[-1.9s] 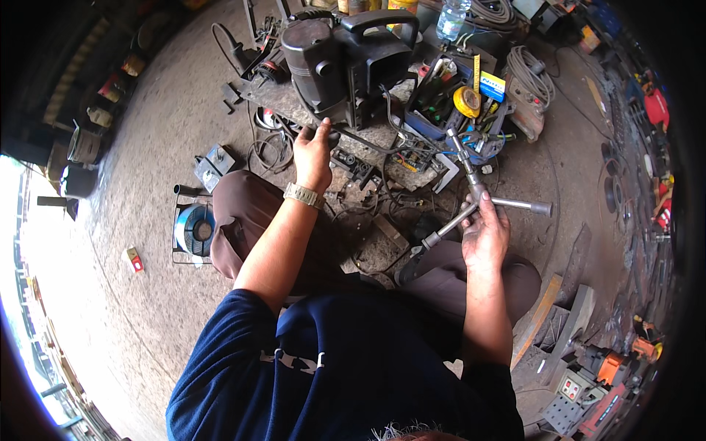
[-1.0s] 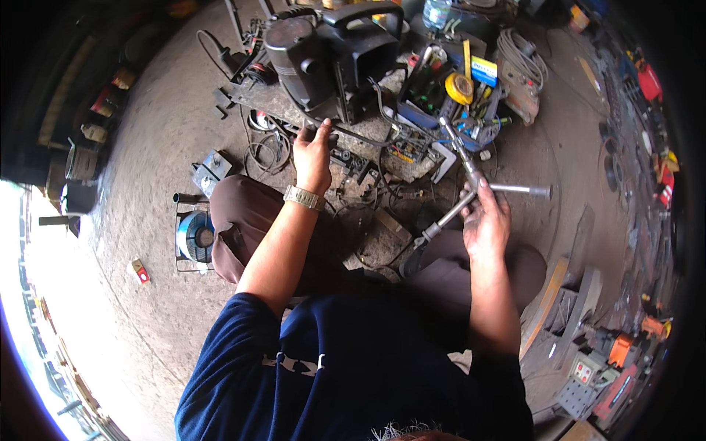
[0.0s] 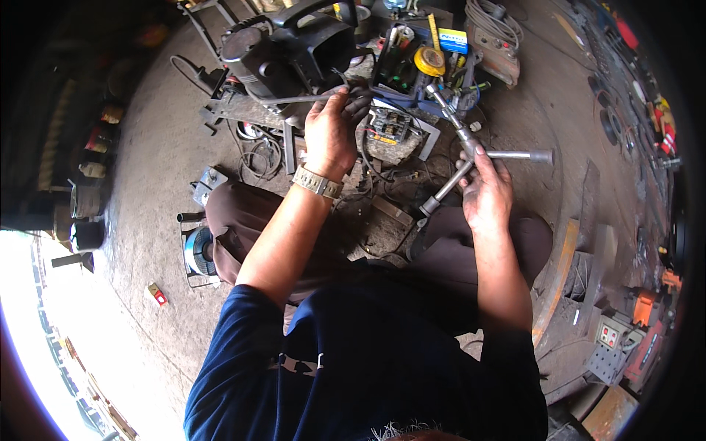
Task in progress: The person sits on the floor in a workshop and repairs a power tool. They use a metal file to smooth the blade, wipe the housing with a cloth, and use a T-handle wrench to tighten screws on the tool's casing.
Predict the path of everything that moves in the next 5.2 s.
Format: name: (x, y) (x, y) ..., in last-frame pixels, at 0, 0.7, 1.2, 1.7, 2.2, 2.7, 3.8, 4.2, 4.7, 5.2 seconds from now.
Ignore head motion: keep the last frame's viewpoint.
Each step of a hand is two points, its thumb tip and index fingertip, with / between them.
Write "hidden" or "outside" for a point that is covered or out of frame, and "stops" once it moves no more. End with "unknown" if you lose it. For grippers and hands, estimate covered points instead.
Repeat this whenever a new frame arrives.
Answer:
three-way T-handle socket wrench: (475, 153) (477, 155) (469, 147) (465, 148) (460, 149) (394, 146) (475, 137) (475, 136) (458, 139) (397, 145)
black power cord: (314, 98) (259, 107) (226, 141) (191, 171) (158, 140) (239, 176) hidden hidden hidden hidden
small circuit board with wires: (389, 125) (389, 125) (389, 125) (389, 125) (389, 125) (389, 125) (403, 76) (405, 62) (397, 68) (397, 66)
left hand: (337, 91)/(347, 87) (212, 37)/(227, 41) (215, 87)/(230, 92) (189, 100)/(205, 109) (177, 84)/(183, 84) (231, 112)/(230, 112) (354, 46)/(374, 44) (367, 63)/(381, 62) (382, 84)/(381, 78) (331, 129)/(336, 125)
right hand: (481, 147)/(475, 145) (483, 148)/(477, 143) (477, 144)/(471, 139) (471, 142)/(464, 137) (463, 145)/(460, 142) (387, 143)/(383, 142) (482, 134)/(476, 130) (479, 133)/(473, 127) (462, 135)/(458, 133) (393, 137)/(390, 139)

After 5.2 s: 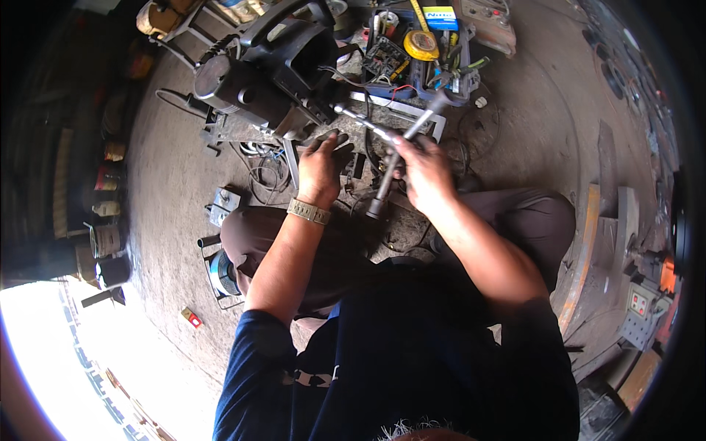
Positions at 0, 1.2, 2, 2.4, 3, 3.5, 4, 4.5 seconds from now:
three-way T-handle socket wrench: (402, 143) (360, 120) (355, 114) (350, 121) (336, 115) stops
left hand: (331, 136)/(336, 131) (259, 96)/(214, 85) (248, 101)/(216, 93) (247, 101)/(215, 92) (248, 100)/(218, 91) stops
right hand: (396, 136)/(393, 138) (352, 114)/(349, 120) (351, 115)/(347, 115) (346, 119)/(341, 120) (332, 116)/(328, 111) (334, 113)/(333, 110) (328, 115)/(332, 108) (327, 111)/(330, 108)

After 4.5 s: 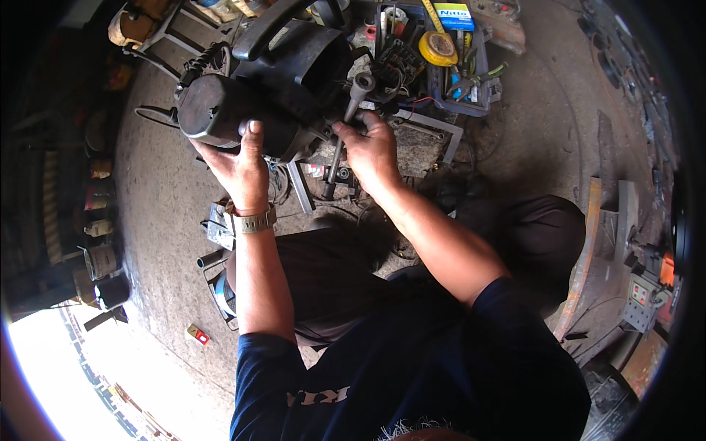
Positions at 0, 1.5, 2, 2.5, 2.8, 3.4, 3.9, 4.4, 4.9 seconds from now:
three-way T-handle socket wrench: (344, 127) (338, 122) (336, 118) (325, 131) (328, 133) (329, 126) (329, 127) (326, 129) (331, 123)
black power tool with handle: (267, 88) (257, 98) (251, 96) (258, 102) stops
left hand: (250, 120)/(204, 110) (248, 104)/(209, 86) (258, 106)/(210, 85) (262, 117)/(212, 90) (285, 178)/(281, 170) (298, 153)/(297, 157) (282, 175)/(289, 173) (288, 173)/(293, 173) (315, 161)/(311, 159)
right hand: (336, 125)/(338, 122) (325, 111)/(352, 128) (329, 109)/(352, 115) (348, 75)/(357, 64) (365, 66)/(375, 56) (383, 74)/(390, 70) (388, 104)/(392, 80) (392, 44)/(383, 34) (401, 50)/(388, 41)

